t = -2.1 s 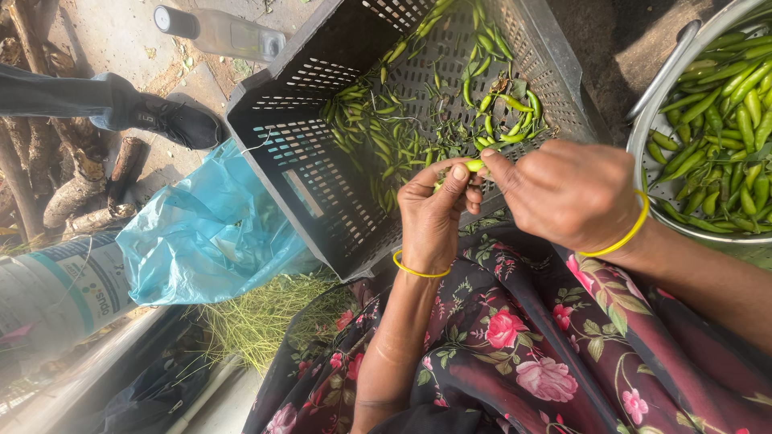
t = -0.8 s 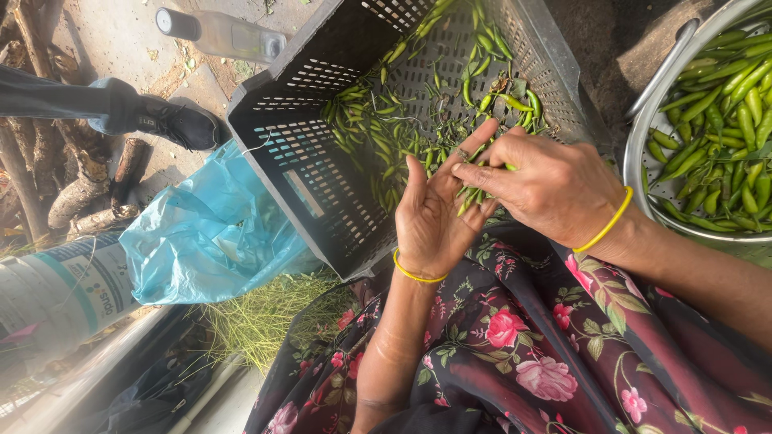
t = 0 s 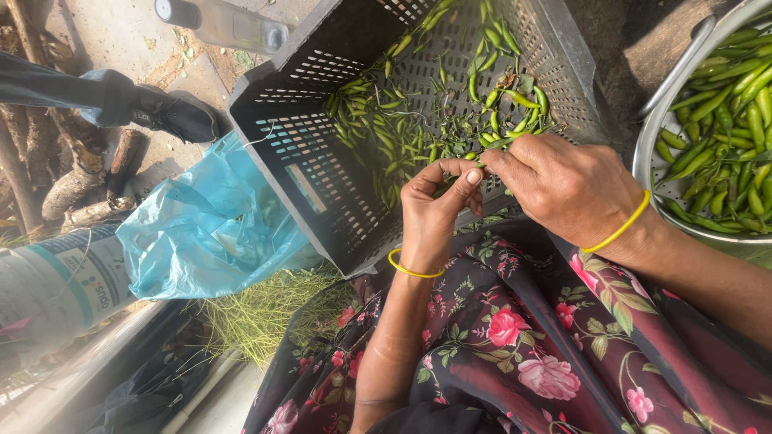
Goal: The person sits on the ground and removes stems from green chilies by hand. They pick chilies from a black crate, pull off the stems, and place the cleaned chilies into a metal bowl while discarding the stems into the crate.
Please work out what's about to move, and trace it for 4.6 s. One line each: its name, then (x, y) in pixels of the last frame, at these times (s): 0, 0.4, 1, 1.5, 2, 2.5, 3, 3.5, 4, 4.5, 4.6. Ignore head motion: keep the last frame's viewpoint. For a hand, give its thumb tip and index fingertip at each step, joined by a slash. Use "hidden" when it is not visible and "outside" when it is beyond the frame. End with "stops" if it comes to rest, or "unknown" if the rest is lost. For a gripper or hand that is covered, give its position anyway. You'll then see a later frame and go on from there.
handful of small green chilies with stems: (451, 181) (464, 187) (467, 189) (466, 166) hidden hidden hidden hidden hidden hidden hidden
few plump green chilies: (536, 151) (546, 145) (517, 139) (520, 169) (582, 102) (470, 224) (435, 78) hidden hidden hidden hidden
left hand: (474, 174)/(477, 170) (456, 165)/(467, 176) (408, 145)/(497, 116) (454, 163)/(474, 126) (417, 107)/(443, 88) (377, 114)/(406, 106) (334, 160)/(365, 107) (329, 186)/(231, 121) unknown
right hand: (508, 175)/(495, 154) (504, 150)/(490, 144) (487, 198)/(469, 174) (476, 169)/(479, 150) (496, 111)/(473, 108) (384, 172)/(304, 197) (332, 140)/(331, 119) (310, 196)/(319, 163) (619, 89)/(629, 82) unknown

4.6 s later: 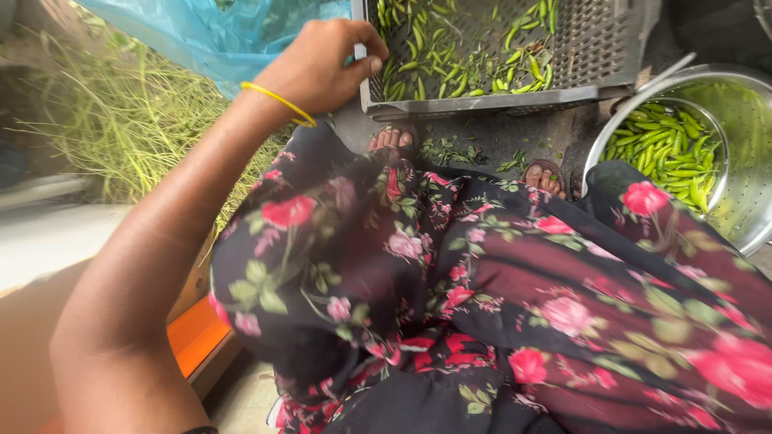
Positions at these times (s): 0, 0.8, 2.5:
left hand: (377, 66)/(380, 57) (413, 47)/(420, 22) (438, 48)/(433, 57)
right hand: (645, 63)/(650, 54) (403, 63)/(398, 52) unknown

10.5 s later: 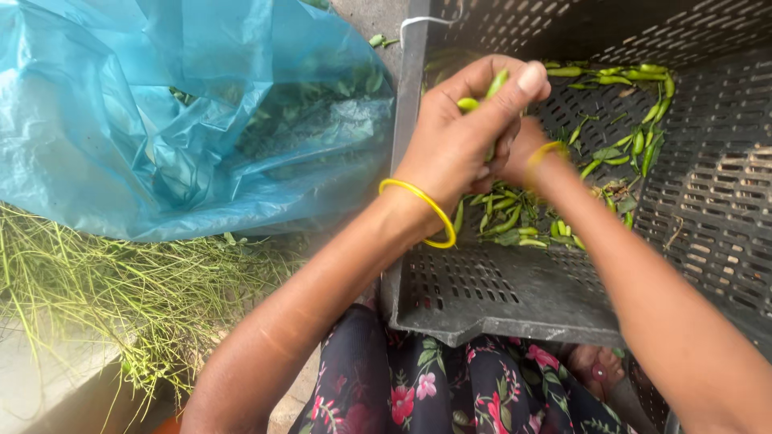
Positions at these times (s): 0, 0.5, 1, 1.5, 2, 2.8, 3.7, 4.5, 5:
bunch of green chilies: (482, 102) (496, 101) (493, 144) (487, 88) (495, 150) (518, 105) (500, 159) (530, 111) (499, 94)
left hand: (534, 70)/(533, 92) (515, 89)/(504, 101) (527, 70)/(504, 131) (536, 76)/(533, 76) (530, 70)/(511, 136) (530, 117)/(502, 113) (570, 93)/(535, 139) (545, 117)/(531, 115) (548, 96)/(508, 106)
right hand: (459, 141)/(455, 130) (521, 74)/(529, 69) (436, 169)/(454, 127) (539, 96)/(527, 91) (432, 175)/(436, 154) (539, 81)/(546, 79) (459, 182)/(451, 165) (549, 82)/(536, 93) (569, 73)/(553, 47)

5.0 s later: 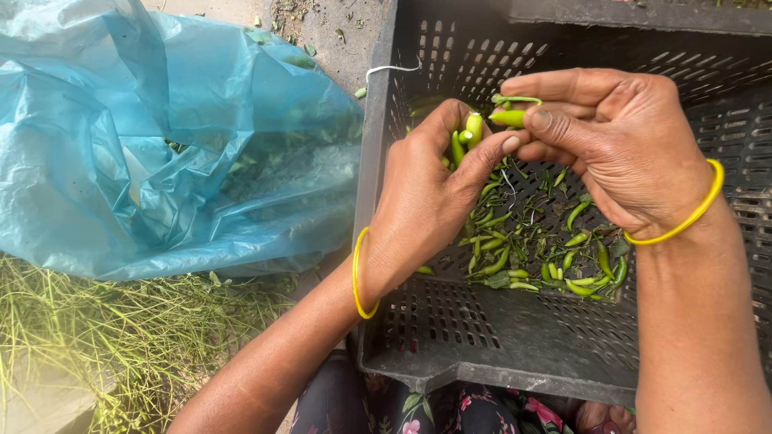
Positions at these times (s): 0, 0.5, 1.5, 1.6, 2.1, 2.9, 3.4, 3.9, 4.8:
bunch of green chilies: (466, 136) (457, 134) (469, 175) (469, 178) (471, 177) (470, 152) (454, 150) (468, 160) (478, 147)
left hand: (510, 137)/(476, 148) (500, 111)/(481, 128) (505, 100)/(503, 142) (509, 95)/(508, 148) (510, 105)/(528, 137) (503, 146)/(499, 123) (501, 141)/(502, 141) (490, 154)/(479, 164) (535, 129)/(512, 155)
right hand: (530, 116)/(514, 94) (512, 133)/(503, 122) (413, 258)/(413, 244) (411, 260)/(411, 246) (408, 260)/(408, 255) (518, 129)/(515, 116) (506, 124)/(506, 115) (514, 123)/(515, 105) (539, 121)/(539, 101)

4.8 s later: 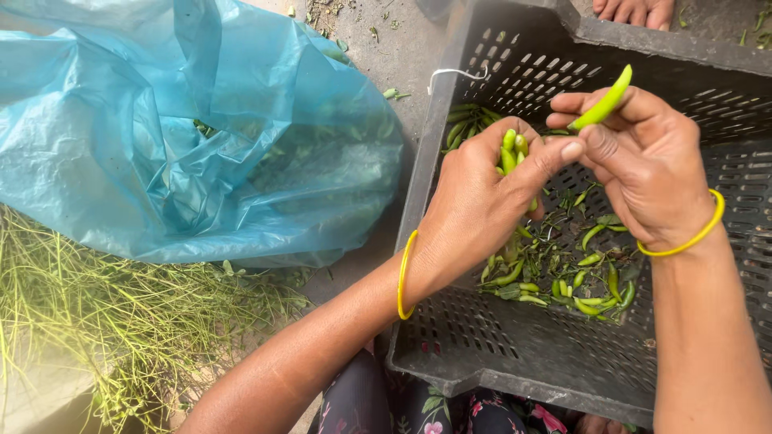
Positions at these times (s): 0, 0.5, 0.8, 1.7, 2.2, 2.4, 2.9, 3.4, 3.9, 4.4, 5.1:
bunch of green chilies: (514, 159) (479, 192) (501, 180) hidden hidden hidden hidden hidden hidden hidden hidden
plump green chili: hidden hidden hidden hidden hidden hidden (549, 189) (526, 222) (542, 245) (513, 219) (498, 227)
small handful of green chilies: hidden hidden hidden hidden hidden (472, 191) (535, 244) (554, 264) (616, 266) (594, 250) (631, 244)
left hand: (576, 147)/(546, 170) (527, 124)/(527, 159) (622, 92)/(586, 166) (427, 128)/(475, 135) (370, 186)/(401, 191) (409, 208)/(436, 206) (539, 219)/(543, 176) (530, 232)/(539, 211) (535, 237)/(551, 223) (530, 233)/(527, 210) (497, 209)/(514, 219)
right hand: (571, 139)/(572, 120) (523, 150)/(531, 137) (511, 110)/(489, 115) (497, 156)/(498, 143) (451, 177)/(446, 140) (478, 199)/(469, 173) (544, 213)/(532, 189) (552, 228)/(549, 215) (586, 221)/(565, 217) (539, 237)/(547, 234) (624, 242)/(606, 200)

